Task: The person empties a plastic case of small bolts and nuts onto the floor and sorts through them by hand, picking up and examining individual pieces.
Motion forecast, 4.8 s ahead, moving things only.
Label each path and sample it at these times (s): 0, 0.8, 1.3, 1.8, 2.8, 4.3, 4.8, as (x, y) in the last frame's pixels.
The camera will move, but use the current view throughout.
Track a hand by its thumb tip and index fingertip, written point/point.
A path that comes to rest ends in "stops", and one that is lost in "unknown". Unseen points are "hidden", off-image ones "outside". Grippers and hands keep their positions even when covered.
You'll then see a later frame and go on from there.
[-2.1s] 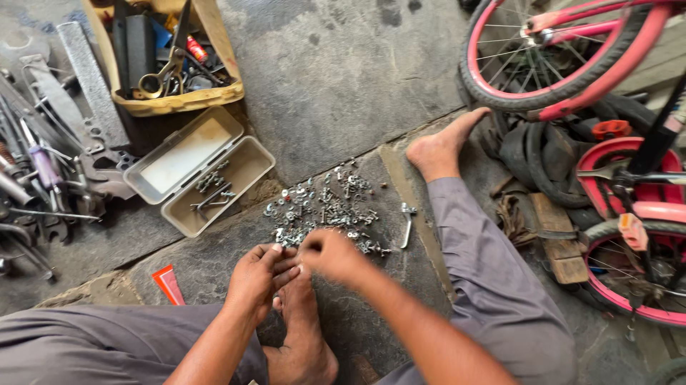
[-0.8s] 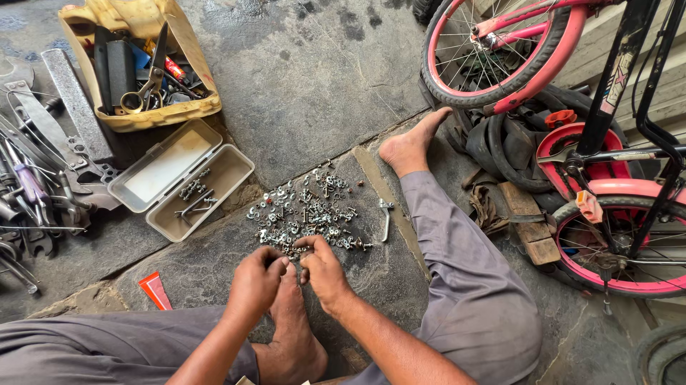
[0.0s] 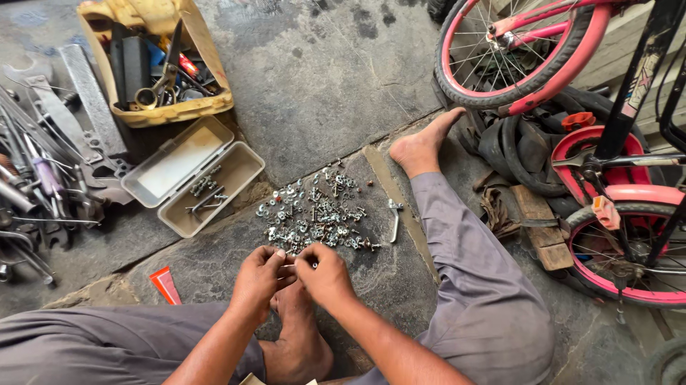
small metal nut: (314, 264) (297, 265) (293, 260) (293, 262) (299, 262) hidden hidden
left hand: (281, 252)/(285, 255) (287, 260)/(291, 262) (283, 257)/(285, 262) (284, 260)/(284, 264) (290, 256)/(289, 261) (251, 226)/(254, 225) (252, 220)/(261, 226)
right hand: (297, 261)/(300, 260) (297, 268)/(296, 260) (299, 257)/(295, 257) (293, 264)/(291, 260) (310, 237)/(296, 236) (328, 231)/(331, 223) (310, 229)/(313, 222)

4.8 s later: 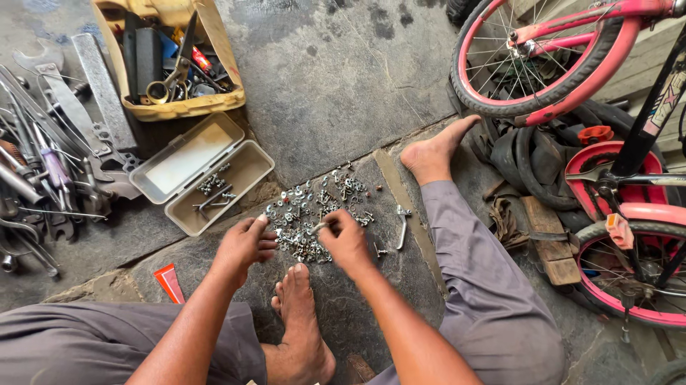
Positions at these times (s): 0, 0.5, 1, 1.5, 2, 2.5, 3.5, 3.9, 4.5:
steel bolt: (316, 228) (271, 233) (195, 206) hidden hidden hidden hidden hidden hidden
short bolt with washer: hidden hidden hidden hidden hidden hidden hidden (275, 225) (268, 256)
left hand: (263, 219)/(271, 225) (261, 218)/(282, 228) (188, 194)/(202, 197) (260, 250)/(260, 243) (260, 244)/(261, 240) (286, 239)/(288, 235) (283, 235)/(283, 233) (278, 231)/(276, 222) (261, 257)/(262, 254)
right hand: (321, 231)/(324, 223) (323, 235)/(321, 224) (348, 245)/(350, 236) (310, 258)/(308, 240) (303, 249)/(307, 240) (327, 256)/(333, 249) (337, 254)/(338, 243) (351, 251)/(351, 242) (338, 247)/(328, 236)

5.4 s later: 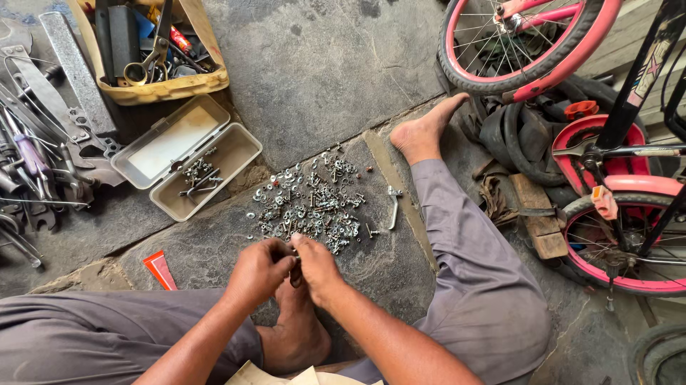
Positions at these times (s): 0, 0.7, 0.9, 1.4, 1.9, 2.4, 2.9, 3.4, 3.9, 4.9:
short bolt with washer: hidden (288, 250) (287, 252) (285, 254) (251, 227) (245, 218) (245, 217) (260, 228) (271, 237) (280, 246)
left hand: (290, 256)/(286, 254) (284, 249)/(279, 246) (281, 252)/(280, 250) (279, 251)/(277, 256) (247, 227)/(249, 231) (239, 224)/(244, 218) (241, 223)/(241, 215) (256, 227)/(258, 233) (266, 233)/(272, 239) (274, 239)/(276, 249)
right hand: (298, 240)/(289, 245) (293, 247)/(285, 242) (292, 247)/(291, 243) (293, 251)/(289, 248) (311, 234)/(299, 219) (320, 238)/(305, 228) (305, 234)/(300, 227) (280, 228)/(283, 225) (276, 239)/(275, 234) (290, 243)/(288, 235)

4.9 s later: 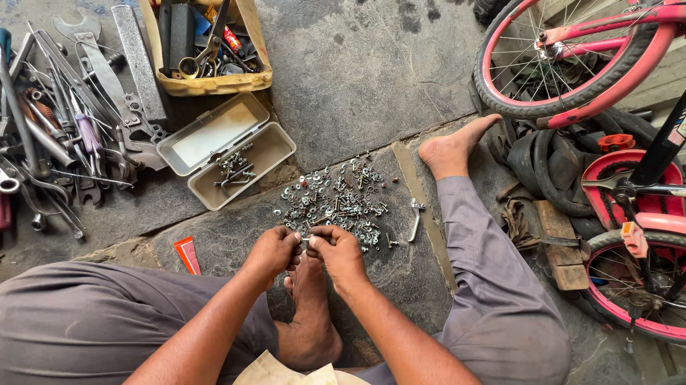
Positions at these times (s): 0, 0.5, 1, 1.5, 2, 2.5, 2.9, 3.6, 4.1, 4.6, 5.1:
long steel bolt: hidden hidden hidden hidden (350, 206) (325, 212) (309, 219) (276, 231) (272, 225) (267, 218) (207, 192)
long silver bolt: hidden hidden hidden hidden hidden hidden hidden hidden hidden (291, 203) (214, 189)
left hand: (298, 232)/(298, 242) (298, 232)/(298, 242) (300, 232)/(295, 239) (237, 190)/(242, 196) (249, 194)/(251, 193) (282, 207)/(294, 218) (282, 216)/(289, 220) (281, 210)/(289, 219) (279, 219)/(287, 216) (262, 197)/(278, 207) (199, 179)/(206, 179)
right hand: (313, 238)/(312, 230) (308, 239)/(308, 239) (308, 228)/(300, 226) (355, 215)/(355, 210) (352, 210)/(355, 203) (334, 216)/(334, 206) (350, 198)/(353, 190) (343, 209)/(340, 202) (342, 182)/(345, 170) (307, 198)/(309, 189) (338, 222)/(337, 215)

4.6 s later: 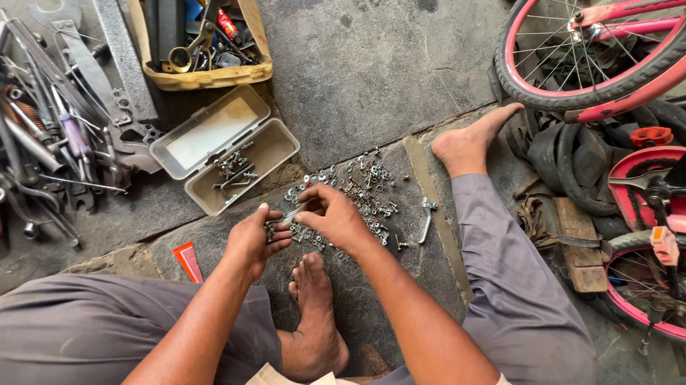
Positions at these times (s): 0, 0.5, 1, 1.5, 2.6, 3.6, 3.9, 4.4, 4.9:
long steel bolt: (268, 229) (205, 202) hidden hidden hidden hidden hidden hidden hidden
long silver bolt: (293, 214) (212, 198) hidden hidden hidden hidden hidden hidden hidden
left hand: (262, 207)/(279, 217) (196, 189)/(204, 188) (204, 187)/(210, 177) (248, 195)/(255, 191) (307, 236)/(317, 244) (296, 234)/(304, 233) (297, 235)/(306, 233) (304, 231)/(311, 237) (236, 197)/(243, 191)
right hand: (309, 209)/(312, 199) (342, 231)/(341, 224) (300, 249)/(299, 239) (382, 241)/(380, 234) (364, 246)/(362, 237) (370, 255)/(376, 249) (381, 255)/(380, 248) (363, 262)/(365, 253) (392, 246)/(390, 238)

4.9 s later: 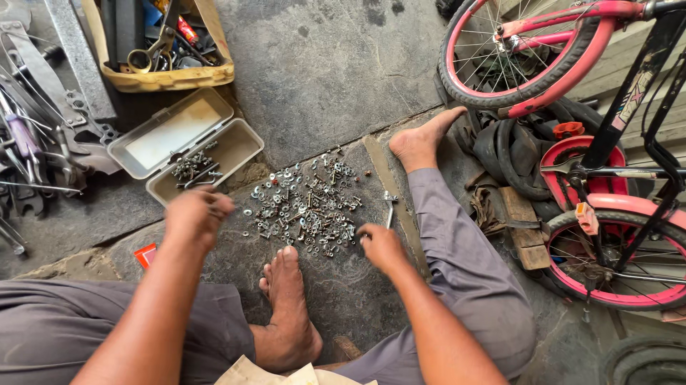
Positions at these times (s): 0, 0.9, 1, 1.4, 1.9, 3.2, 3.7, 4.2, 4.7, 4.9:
left hand: (208, 196)/(215, 190) (287, 228)/(287, 228) (298, 242)/(297, 243) (279, 230)/(280, 230) (190, 183)/(185, 177) (244, 232)/(247, 230) (233, 228)/(234, 226) (268, 211)/(269, 218) (266, 213)/(275, 212) (258, 220)/(266, 218)
right hand: (362, 237)/(360, 230) (314, 243)/(316, 241) (304, 246)/(305, 242) (323, 233)/(320, 228) (380, 242)/(381, 233) (358, 235)/(363, 225) (367, 204)/(368, 196) (331, 223)/(332, 218) (352, 229)/(348, 224) (350, 237)/(345, 232)

